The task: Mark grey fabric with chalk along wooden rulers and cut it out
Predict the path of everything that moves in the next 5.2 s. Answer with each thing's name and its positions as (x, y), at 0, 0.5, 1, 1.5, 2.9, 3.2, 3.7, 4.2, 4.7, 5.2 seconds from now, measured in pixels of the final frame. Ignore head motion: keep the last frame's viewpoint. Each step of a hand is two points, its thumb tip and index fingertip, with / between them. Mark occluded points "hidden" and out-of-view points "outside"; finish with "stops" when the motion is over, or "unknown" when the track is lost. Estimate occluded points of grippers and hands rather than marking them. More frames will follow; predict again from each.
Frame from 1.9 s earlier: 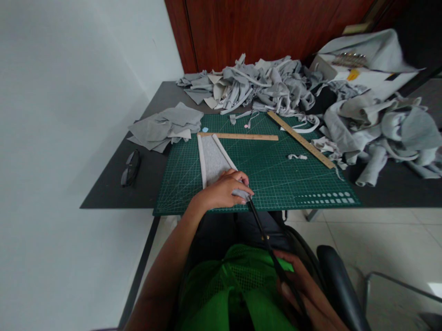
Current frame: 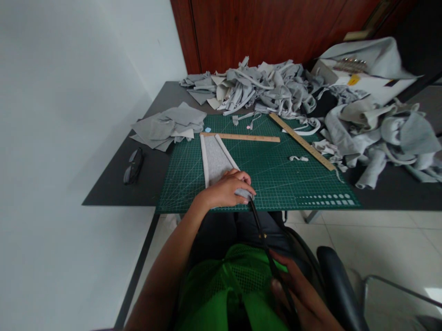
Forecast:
black tailor's scissors: (267, 250) (266, 245) (264, 240) (264, 241) (262, 241) (262, 240) (263, 241) (262, 235) (261, 230) (261, 230)
left hand: (246, 203)/(254, 197) (246, 203)/(254, 197) (244, 201)/(255, 180) (246, 199)/(252, 196) (247, 199)/(252, 190) (246, 199)/(253, 190) (246, 199)/(253, 190) (245, 199)/(252, 190) (245, 199)/(253, 186) (245, 199)/(249, 178)

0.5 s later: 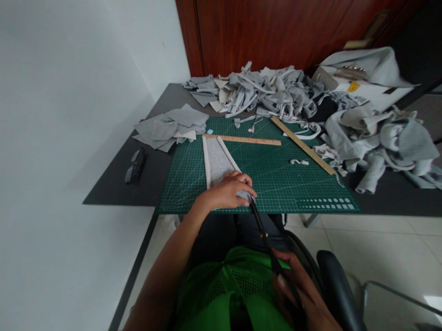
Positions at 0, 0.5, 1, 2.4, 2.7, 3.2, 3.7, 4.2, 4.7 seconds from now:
black tailor's scissors: (267, 247) (265, 242) (265, 243) (264, 243) (263, 242) (264, 243) (263, 237) (263, 232) (262, 232)
left hand: (247, 205)/(255, 199) (245, 203)/(256, 182) (247, 201)/(254, 198) (248, 201)/(254, 192) (247, 201)/(254, 192) (247, 201)/(254, 192) (246, 200)/(253, 192) (247, 201)/(254, 188) (246, 201)/(250, 180)

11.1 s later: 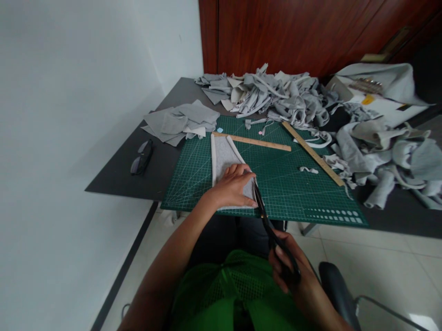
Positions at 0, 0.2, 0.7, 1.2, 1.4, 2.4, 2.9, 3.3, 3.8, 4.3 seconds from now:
black tailor's scissors: (268, 226) (267, 222) (267, 223) (267, 223) (266, 223) (283, 255) (281, 251) (280, 247) (278, 243) (277, 241)
tapered grey fabric piece: (229, 172) (229, 172) (230, 172) (229, 172) (229, 172) (236, 199) stops
left hand: (253, 207)/(257, 179) (254, 206)/(256, 178) (253, 206)/(257, 177) (254, 206)/(257, 177) (254, 206)/(256, 177) (268, 236)/(262, 197) (257, 195)/(260, 199) (255, 210)/(262, 199) stops
right hand: (276, 243)/(268, 236) (273, 238)/(266, 233) (269, 236)/(265, 229) (269, 237)/(265, 229) (269, 237)/(265, 229) (307, 290)/(289, 275) unknown

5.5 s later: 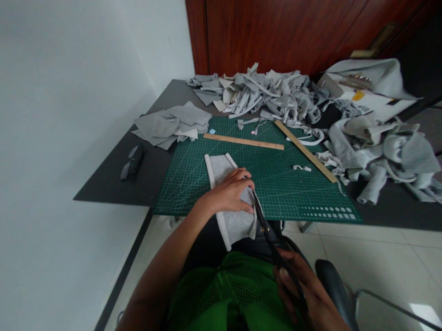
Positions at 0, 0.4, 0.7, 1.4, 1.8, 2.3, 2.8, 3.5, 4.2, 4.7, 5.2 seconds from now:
black tailor's scissors: (271, 242) (271, 242) (271, 242) (271, 238) (269, 230) (268, 230) (268, 231) (268, 232) (268, 232) (276, 240) (273, 232)
left hand: (250, 214)/(253, 193) (250, 214)/(254, 193) (250, 214)/(253, 192) (249, 214)/(253, 192) (250, 215)/(256, 187) (252, 212)/(245, 187) (251, 215)/(249, 184) (252, 213)/(251, 184) (252, 213)/(249, 183) (256, 216)/(250, 196) (246, 206)/(251, 186)
right hand: (282, 265)/(273, 256) (279, 264)/(272, 257) (279, 265)/(273, 256) (284, 258)/(279, 251) (274, 248)/(271, 241) (272, 248)/(269, 242) (271, 250)/(268, 242) (271, 252)/(268, 243) (271, 252)/(269, 243) (291, 260)/(286, 256) (284, 249)/(280, 245)

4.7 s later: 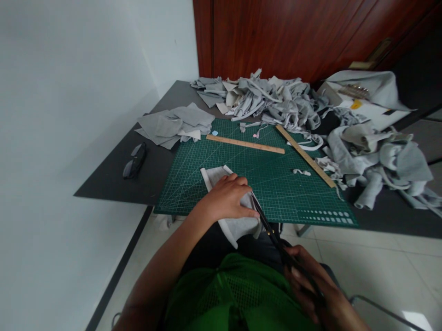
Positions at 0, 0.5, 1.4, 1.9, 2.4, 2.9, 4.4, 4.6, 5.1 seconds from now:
black tailor's scissors: (276, 242) (273, 234) (273, 231) (273, 231) (271, 231) (270, 231) (266, 219) stops
left hand: (258, 217)/(251, 198) (247, 208)/(252, 188) (246, 209)/(249, 186) (246, 210)/(250, 186) (246, 209)/(249, 185) (246, 210)/(250, 185) (245, 198)/(244, 176) stops
right hand: (291, 261)/(286, 258) (285, 251)/(280, 247) (283, 245)/(279, 242) (283, 246)/(279, 241) (282, 248)/(277, 242) (283, 248)/(277, 243) (276, 233)/(274, 231) stops

